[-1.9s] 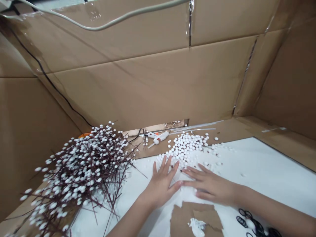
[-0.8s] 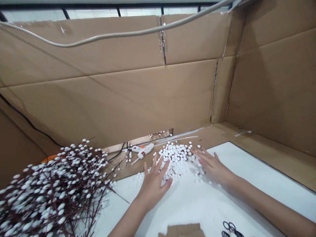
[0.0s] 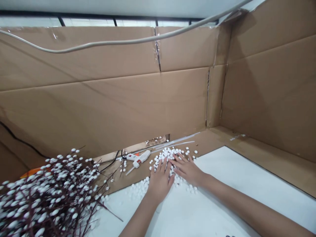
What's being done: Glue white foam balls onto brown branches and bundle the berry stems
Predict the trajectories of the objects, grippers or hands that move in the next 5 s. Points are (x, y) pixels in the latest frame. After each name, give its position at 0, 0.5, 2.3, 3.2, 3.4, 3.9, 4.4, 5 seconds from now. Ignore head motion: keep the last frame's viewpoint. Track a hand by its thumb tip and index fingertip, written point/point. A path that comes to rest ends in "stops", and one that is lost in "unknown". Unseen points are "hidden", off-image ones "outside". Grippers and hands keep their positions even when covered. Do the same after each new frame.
left hand: (172, 174)/(171, 162) (156, 170)/(157, 160) (142, 193)/(148, 184) (144, 204)/(155, 191) (147, 212)/(158, 198) (161, 219)/(162, 227) (159, 209)/(143, 236) outside
right hand: (173, 169)/(168, 159) (180, 154)/(174, 148) unknown

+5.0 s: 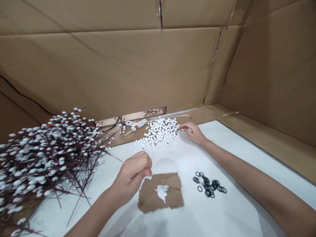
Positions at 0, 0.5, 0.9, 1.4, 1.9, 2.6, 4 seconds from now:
left hand: (150, 167)/(147, 179) (157, 192)/(136, 222) outside outside outside outside outside
right hand: (182, 128)/(180, 128) (186, 134)/(185, 135) (187, 140)/(185, 144) outside/(144, 236) outside outside (155, 227)/outside

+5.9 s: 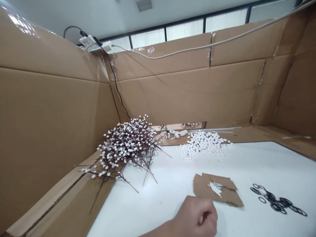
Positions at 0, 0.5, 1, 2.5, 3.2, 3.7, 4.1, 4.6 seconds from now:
left hand: (211, 222)/(209, 225) (203, 218)/(210, 225) (212, 206)/(213, 214) (207, 208)/(223, 212) (208, 207)/(223, 220) (208, 208)/(224, 219) (204, 208)/(220, 217) (208, 204)/(222, 214)

